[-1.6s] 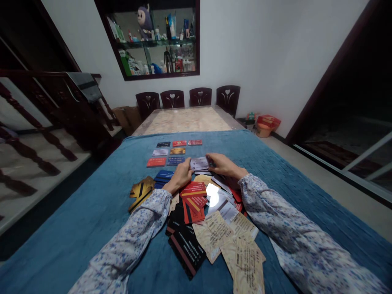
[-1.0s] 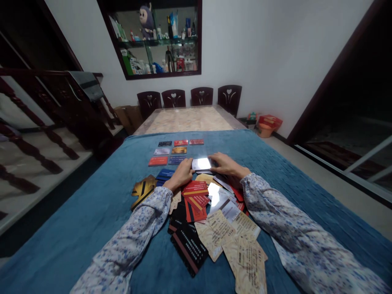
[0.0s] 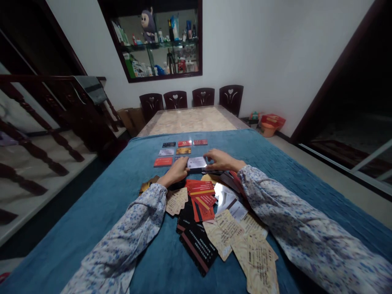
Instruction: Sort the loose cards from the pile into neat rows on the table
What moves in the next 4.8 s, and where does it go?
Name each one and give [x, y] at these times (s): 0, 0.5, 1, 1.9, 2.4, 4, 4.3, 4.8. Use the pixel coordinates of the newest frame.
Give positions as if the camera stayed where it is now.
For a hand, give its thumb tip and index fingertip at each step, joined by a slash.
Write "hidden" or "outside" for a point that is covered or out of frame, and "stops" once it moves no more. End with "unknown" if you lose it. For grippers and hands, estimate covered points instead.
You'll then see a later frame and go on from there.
silver-white card: [197, 163] [182, 160] [169, 156] [164, 151] stops
left hand: [187, 169]/[191, 164] [173, 167]/[177, 161] [163, 163]/[167, 157] [158, 158]/[162, 154] [158, 158]/[161, 156] [158, 159]/[163, 153] [154, 159]/[158, 152] [157, 162]/[159, 157]
right hand: [206, 169]/[204, 162] [191, 165]/[191, 160] [178, 162]/[179, 157] [173, 156]/[174, 152] [173, 156]/[173, 153] [173, 154]/[174, 151] [177, 151]/[176, 151] [183, 154]/[182, 156]

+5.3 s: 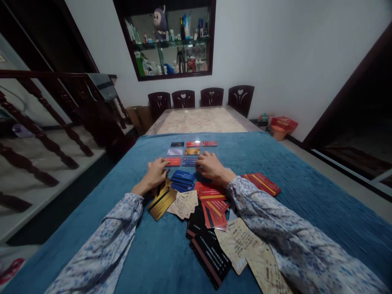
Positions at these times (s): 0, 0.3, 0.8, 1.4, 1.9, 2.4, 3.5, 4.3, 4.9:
left hand: [166, 170]/[171, 166] [171, 175]/[177, 169] [176, 182]/[181, 172] [178, 183]/[180, 182] [178, 179]/[181, 181] [172, 175]/[180, 167] [173, 179]/[178, 167] stops
right hand: [197, 168]/[197, 169] [192, 174]/[193, 173] [187, 183]/[189, 177] [189, 187]/[189, 179] [191, 179]/[189, 179] [191, 171]/[187, 167] [195, 178]/[190, 167] stops

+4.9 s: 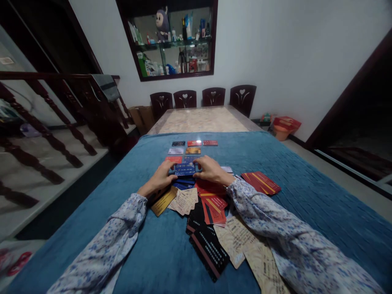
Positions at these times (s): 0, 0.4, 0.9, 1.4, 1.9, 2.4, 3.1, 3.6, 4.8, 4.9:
blue card: [185, 169] [186, 166] [191, 161] stops
left hand: [175, 176]/[179, 165] [177, 173]/[181, 163] [182, 168]/[185, 159] [183, 165]/[186, 157] [183, 165]/[186, 159] [183, 165]/[185, 161] [183, 165]/[185, 161] [183, 165]/[185, 160] [177, 169]/[181, 166] [176, 170]/[181, 166]
right hand: [193, 176]/[193, 167] [194, 174]/[195, 165] [198, 169]/[199, 160] [199, 166]/[199, 158] [199, 166]/[200, 160] [199, 166]/[200, 161] [199, 166]/[199, 162] [199, 166]/[199, 161] [200, 166]/[198, 163] [200, 167]/[197, 164]

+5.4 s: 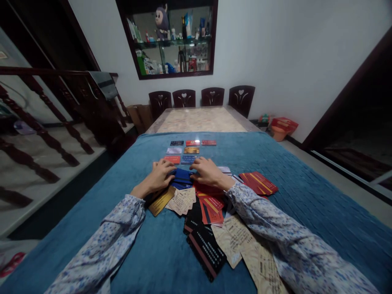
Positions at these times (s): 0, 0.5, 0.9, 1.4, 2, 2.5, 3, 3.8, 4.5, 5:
left hand: [174, 175]/[178, 172] [176, 182]/[180, 176] [176, 182]/[179, 178] [176, 181]/[179, 181] [171, 174]/[178, 177] [172, 173]/[179, 167] stops
right hand: [191, 177]/[190, 171] [187, 186]/[190, 179] [188, 186]/[191, 180] [189, 182]/[192, 182] [189, 173]/[191, 178] [193, 171]/[188, 166] [195, 175]/[188, 166] [194, 176]/[188, 167] [192, 180]/[190, 169] [191, 180]/[191, 170]

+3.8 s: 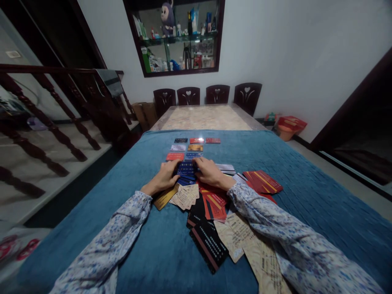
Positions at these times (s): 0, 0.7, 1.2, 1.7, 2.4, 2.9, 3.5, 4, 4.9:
blue card: [186, 168] [186, 168] [186, 169] [187, 167] [193, 159] [194, 156] stops
left hand: [178, 176]/[182, 163] [178, 175]/[183, 163] [177, 175]/[182, 163] [177, 173]/[182, 164] [183, 164]/[188, 156] [185, 161]/[189, 154] [185, 161]/[188, 155] [185, 161]/[187, 157] [185, 161]/[187, 158]
right hand: [197, 173]/[192, 164] [195, 176]/[193, 166] [195, 176]/[195, 166] [194, 175]/[195, 166] [198, 166]/[200, 160] [199, 162]/[200, 155] [200, 161]/[199, 156] stops

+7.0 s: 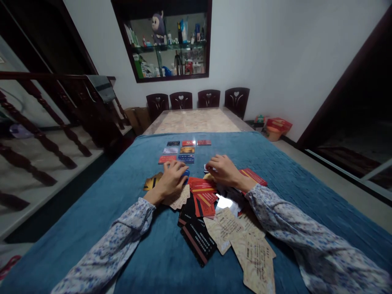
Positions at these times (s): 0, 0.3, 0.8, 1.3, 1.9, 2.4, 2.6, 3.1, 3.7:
red card with gold stripe: [203, 186] [203, 186] [203, 184] [202, 184] [202, 182] [200, 179] [201, 178] [201, 175] [200, 173]
left hand: [185, 176]/[189, 170] [190, 181]/[194, 175] [196, 192]/[199, 186] [197, 191]/[199, 187] [196, 187]/[199, 187] [190, 180]/[196, 181] [190, 179]/[197, 177] [189, 179]/[197, 173] [188, 177]/[196, 169]
right hand: [207, 167]/[207, 171] [208, 176]/[208, 177] [208, 191]/[207, 186] [211, 192]/[207, 188] [210, 183]/[208, 184] [208, 175]/[204, 175] [209, 174]/[204, 172] [212, 176]/[205, 169] [211, 178]/[203, 167]

